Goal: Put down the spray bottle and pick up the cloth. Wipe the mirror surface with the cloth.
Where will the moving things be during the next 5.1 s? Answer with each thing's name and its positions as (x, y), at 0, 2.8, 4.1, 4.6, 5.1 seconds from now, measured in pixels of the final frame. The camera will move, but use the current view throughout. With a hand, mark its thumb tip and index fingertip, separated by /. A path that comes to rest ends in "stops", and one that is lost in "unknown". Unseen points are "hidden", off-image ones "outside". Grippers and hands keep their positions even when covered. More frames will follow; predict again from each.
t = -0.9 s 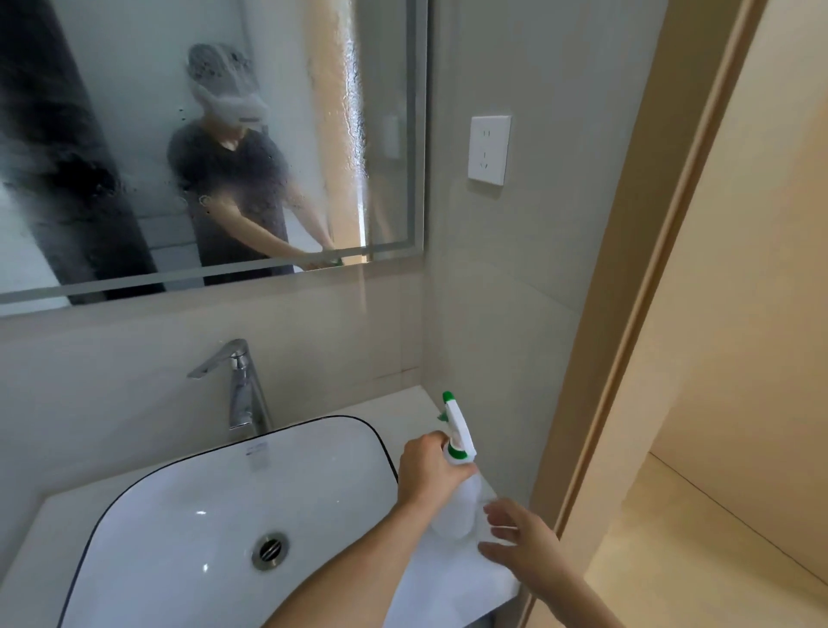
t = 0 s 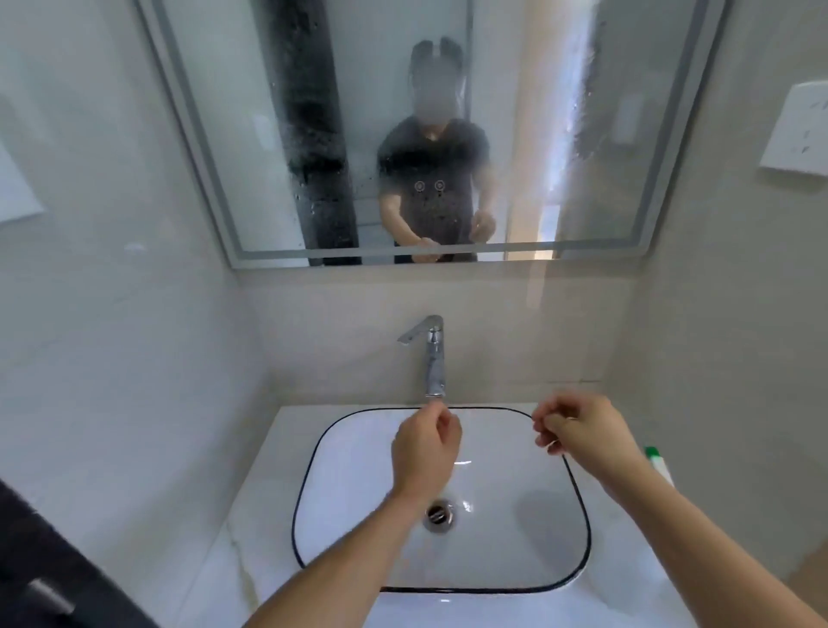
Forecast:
brown cloth: hidden outside (482, 491) (369, 249) (306, 128)
left hand: (448, 424)/(446, 434) outside/(368, 626) (452, 467)/(465, 439) (334, 213)/(325, 200) (265, 99)/(249, 87)
right hand: (559, 427)/(539, 428) outside (520, 475)/(512, 470) (408, 222)/(405, 211) (328, 100)/(338, 79)

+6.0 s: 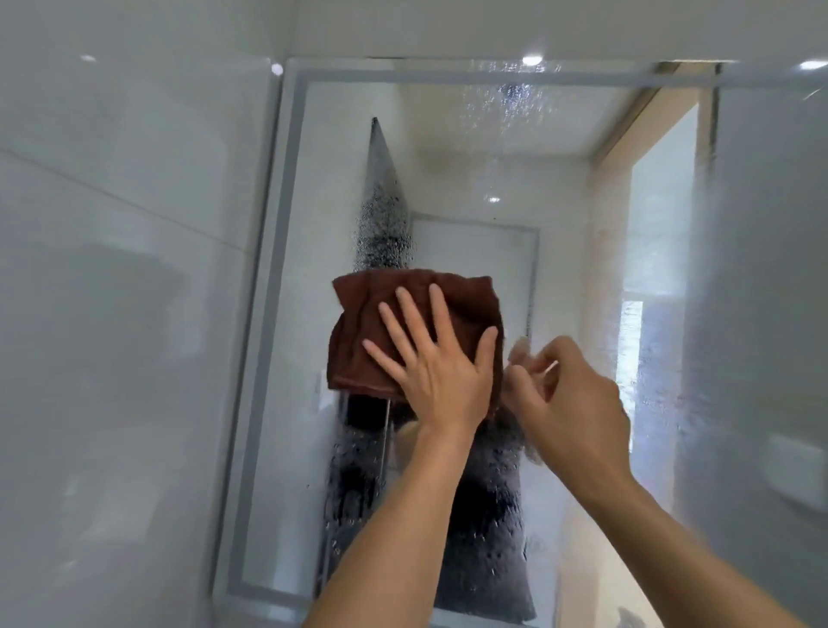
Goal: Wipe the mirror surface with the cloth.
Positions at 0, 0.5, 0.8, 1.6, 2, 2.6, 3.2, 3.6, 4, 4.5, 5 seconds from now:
brown cloth: (414, 339) (475, 291) (307, 267) (386, 213) (442, 148) (424, 116) (625, 118) (803, 204) (814, 108) (701, 130) (705, 136)
left hand: (493, 329)/(437, 293) (528, 312)/(504, 259) (349, 261)/(312, 225) (430, 226)/(418, 178) (506, 136)/(472, 103) (467, 117)/(455, 72) (707, 122)/(669, 73) outside outside (779, 136)/(763, 80) (805, 141)/(759, 93)
right hand: (513, 360)/(534, 373) (581, 350)/(585, 376) (482, 341)/(476, 337) (512, 234)/(504, 206) (556, 191)/(558, 145) (576, 176)/(586, 136) (797, 192)/(787, 144) outside outside outside outside

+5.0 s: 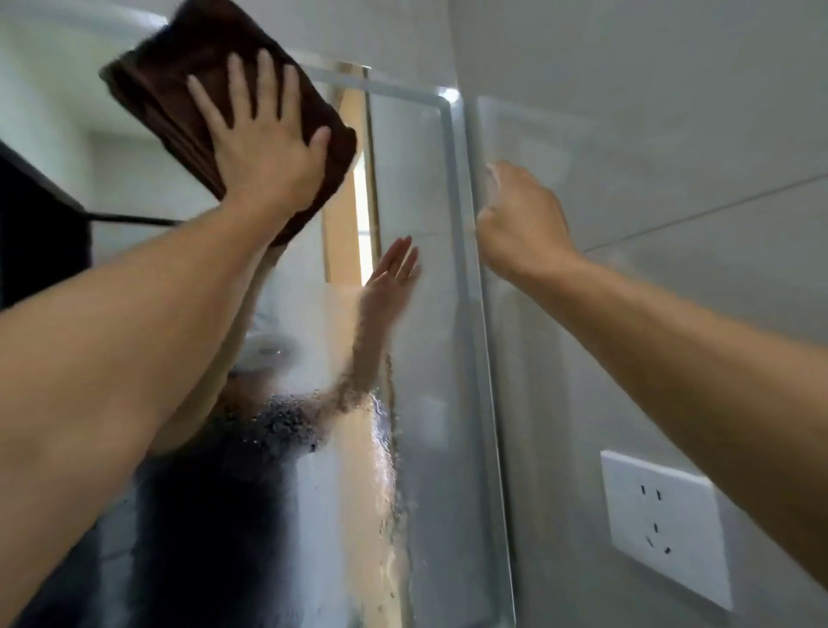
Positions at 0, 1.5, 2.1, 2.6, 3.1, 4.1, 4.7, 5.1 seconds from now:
brown cloth: (235, 114) (392, 309) (435, 624) (266, 214) (292, 556) (231, 464) outside (297, 487)
left hand: (322, 130)/(284, 77) (447, 389)/(450, 335) outside/(488, 626) (322, 280)/(337, 262) (313, 603)/(349, 528) (272, 504)/(294, 429) outside (338, 525)/(337, 466)
right hand: (503, 208)/(491, 175) (480, 368)/(477, 324) (460, 382)/(464, 345) (427, 329)/(434, 296) (330, 384)/(329, 336) (326, 382)/(323, 328) (249, 383)/(242, 325) (293, 376)/(284, 321)

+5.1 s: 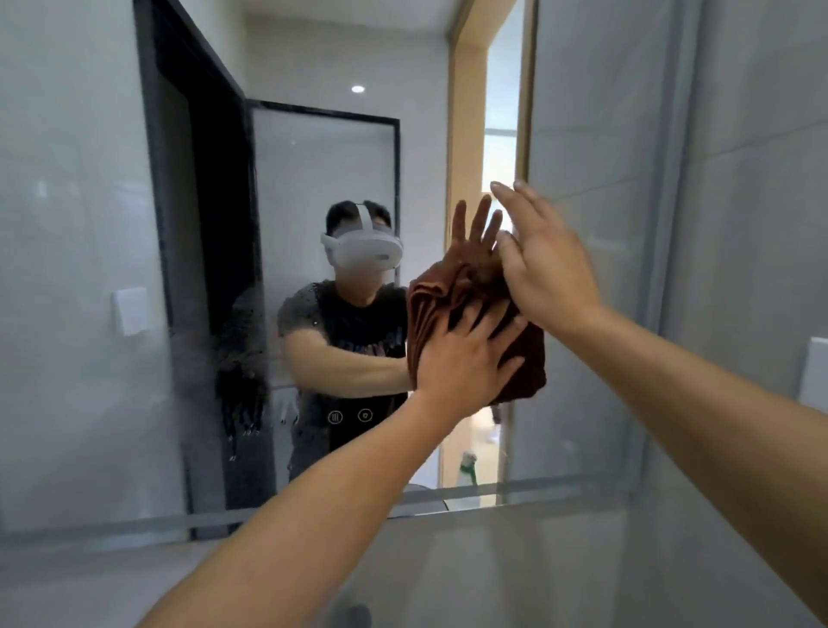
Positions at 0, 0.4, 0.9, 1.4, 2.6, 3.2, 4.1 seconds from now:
brown cloth: (475, 333) (518, 452) (228, 465) (373, 296) (145, 361) (61, 511) (441, 421)
left hand: (510, 366)/(509, 323) (524, 505)/(542, 456) (262, 498)/(274, 437) (422, 332)/(417, 270) (199, 365)/(172, 306) (111, 488)/(52, 468) (477, 457)/(487, 407)
right hand: (506, 228)/(498, 178) (506, 264)/(501, 222) (408, 276)/(405, 232) (438, 249)/(437, 199) (292, 297)/(297, 249) (334, 322)/(328, 277) (454, 291)/(454, 244)

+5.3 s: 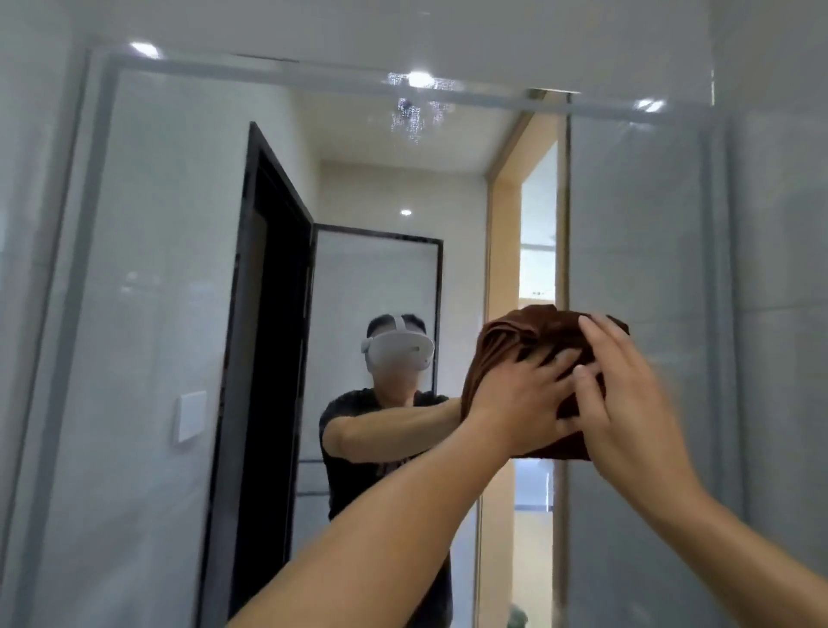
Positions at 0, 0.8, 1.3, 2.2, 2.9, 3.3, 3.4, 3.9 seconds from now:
brown cloth: (543, 381) (303, 138) (652, 416) (209, 587) (66, 592) outside outside outside
left hand: (581, 404)/(581, 357) (370, 116)/(317, 86) (723, 453)/(703, 396) (250, 622)/(252, 551) (5, 586)/(8, 548) unknown
right hand: (585, 362)/(583, 315) (459, 221)/(454, 171) (691, 310)/(684, 270) (513, 495)/(508, 448) (344, 508)/(333, 469) (213, 527)/(253, 517) (216, 587)/(239, 589) outside

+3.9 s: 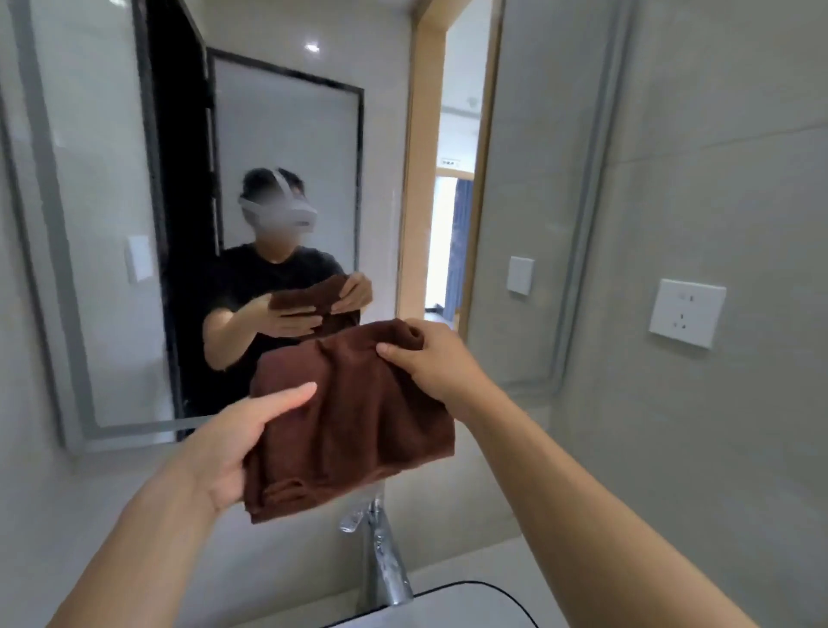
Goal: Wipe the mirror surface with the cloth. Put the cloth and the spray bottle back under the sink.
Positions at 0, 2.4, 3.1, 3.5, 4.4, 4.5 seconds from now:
brown cloth: (347, 417) outside outside outside hidden hidden
left hand: (273, 383)/(289, 392) outside outside outside unknown
right hand: (375, 344)/(377, 343) outside outside outside unknown

